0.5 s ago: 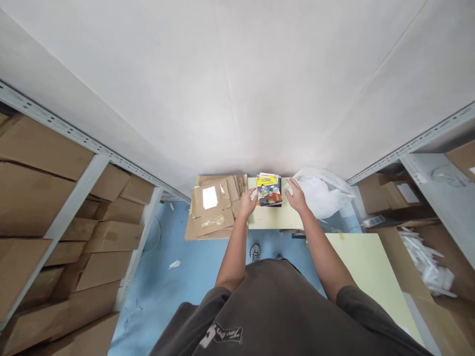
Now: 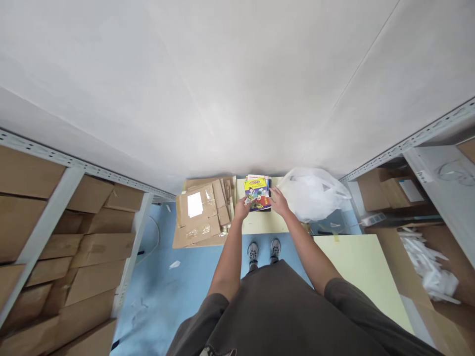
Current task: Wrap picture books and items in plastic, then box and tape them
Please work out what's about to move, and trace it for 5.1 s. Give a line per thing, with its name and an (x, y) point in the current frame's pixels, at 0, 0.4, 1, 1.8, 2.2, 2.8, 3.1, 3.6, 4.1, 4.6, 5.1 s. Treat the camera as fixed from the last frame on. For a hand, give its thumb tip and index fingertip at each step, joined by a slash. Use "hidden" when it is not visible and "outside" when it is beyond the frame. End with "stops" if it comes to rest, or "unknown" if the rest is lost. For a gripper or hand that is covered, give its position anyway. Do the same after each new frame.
blue picture book: hidden hidden hidden (263, 193) (263, 194) (276, 190) (280, 196) (363, 258) (438, 355) outside outside
yellow and purple picture book: (257, 194) (256, 194) (247, 192) (247, 196) (248, 197) (252, 189) (252, 189) (252, 189) (252, 189) hidden hidden
left hand: (252, 202)/(249, 198) (253, 205)/(247, 197) (244, 204)/(239, 200) unknown
right hand: (270, 197)/(268, 188) (269, 201)/(267, 191) (263, 207)/(260, 199) (261, 205)/(261, 197) (263, 202)/(262, 200) (281, 202)/(284, 201) (286, 212)/(289, 204) (378, 304)/(382, 287) outside outside outside

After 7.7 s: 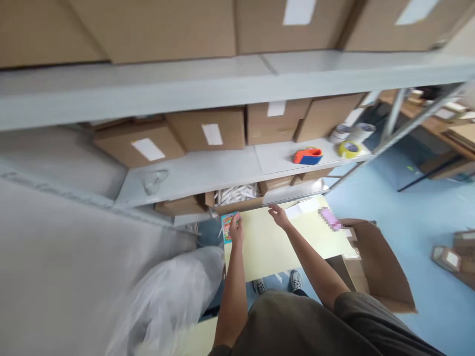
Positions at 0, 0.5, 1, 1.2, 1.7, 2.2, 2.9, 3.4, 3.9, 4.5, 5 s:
orange and blue tape dispenser: (308, 156) (308, 156) (306, 154) (304, 155) (321, 184) (323, 228) (325, 234) stops
translucent plastic wrap sheet: hidden hidden hidden hidden hidden hidden hidden hidden hidden outside (227, 275)
left hand: (247, 214)/(244, 208) (308, 191)/(301, 183) (311, 190)/(307, 187) (301, 195)/(298, 193) (288, 205)/(289, 201) (301, 230)/(301, 225) (283, 250)/(279, 241) (203, 332)/(193, 325) (180, 327)/(171, 328) outside/(157, 355) (211, 293)/(211, 285)
right hand: (269, 210)/(267, 206) (327, 190)/(324, 183) (308, 159)/(306, 154) (306, 161)/(305, 157) (323, 194)/(323, 186) (328, 235)/(323, 231) (311, 213)/(303, 208) (224, 272)/(215, 266) (178, 323)/(172, 316) (150, 354)/(158, 343) (236, 275)/(238, 268)

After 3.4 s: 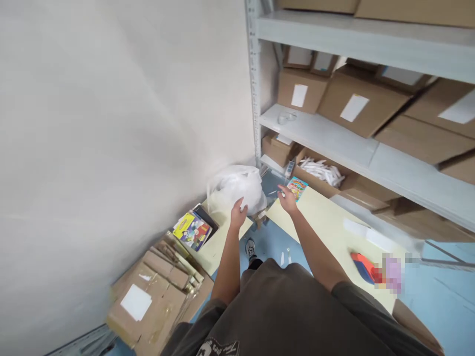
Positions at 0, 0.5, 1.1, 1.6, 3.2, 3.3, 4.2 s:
translucent plastic wrap sheet: hidden hidden (217, 192) (279, 193) (305, 212) (307, 215) (312, 224)
left hand: (247, 205)/(245, 198) (235, 196)/(230, 193) (224, 200)/(223, 193) (264, 194)/(263, 193) (277, 199)/(276, 203) (276, 200)/(275, 203) (282, 221)/(285, 213)
right hand: (278, 192)/(275, 186) (235, 193)/(234, 189) (225, 187)/(227, 189) (288, 197)/(288, 198) unknown

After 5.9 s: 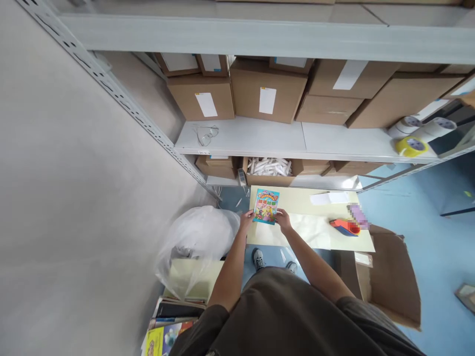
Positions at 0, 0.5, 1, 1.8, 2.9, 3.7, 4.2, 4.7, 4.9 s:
blue picture book: (266, 207) (268, 225) (269, 223) (287, 220) (285, 222) (295, 218) (287, 216) (260, 197) (259, 198)
translucent plastic wrap sheet: (297, 229) (294, 228) (296, 227) (307, 225) (296, 223) (297, 218) (287, 216) (260, 197) (259, 198)
left hand: (258, 213)/(256, 211) (258, 233)/(255, 229) (262, 231)/(260, 233) (290, 235)/(290, 227) (277, 228)/(275, 226) (301, 226)/(299, 223) (283, 223)/(282, 221) (256, 205)/(254, 200) (255, 206)/(253, 200)
right hand: (272, 214)/(275, 211) (278, 231)/(279, 227) (267, 234)/(268, 226) (289, 226)/(288, 230) unknown

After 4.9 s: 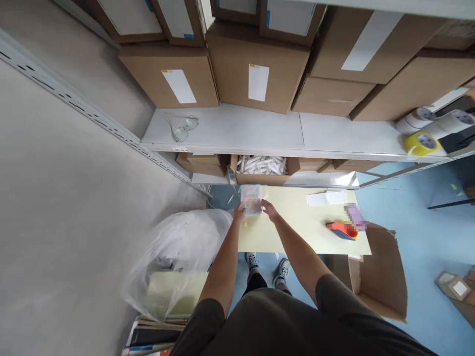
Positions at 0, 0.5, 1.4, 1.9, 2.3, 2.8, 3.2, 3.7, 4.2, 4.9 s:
small cardboard box with white label: hidden hidden outside outside outside outside outside (298, 239) (292, 223) (318, 228)
left hand: (246, 209)/(244, 202) (246, 210)/(240, 202) outside unknown
right hand: (259, 202)/(259, 199) (280, 208)/(275, 201) outside outside outside outside (271, 336)/(262, 315) (318, 236)/(314, 221) (310, 248)/(305, 230) (336, 233)/(330, 226)

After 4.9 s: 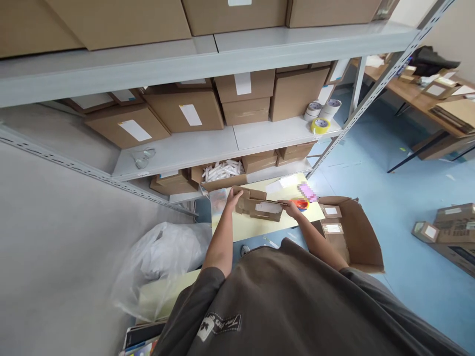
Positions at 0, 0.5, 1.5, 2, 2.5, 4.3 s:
orange and blue tape dispenser: (301, 205) (301, 205) (301, 205) (301, 205) (301, 205) (296, 196)
left hand: (243, 192)/(236, 185) (248, 203)/(240, 194) (241, 205)/(242, 197) (245, 203)/(244, 198) (247, 209)/(238, 202) (254, 205)/(244, 202)
right hand: (280, 206)/(276, 203) (272, 207)/(273, 197) (268, 210)/(267, 202) (268, 204)/(273, 199) (266, 210)/(270, 206) (296, 201)/(296, 197)

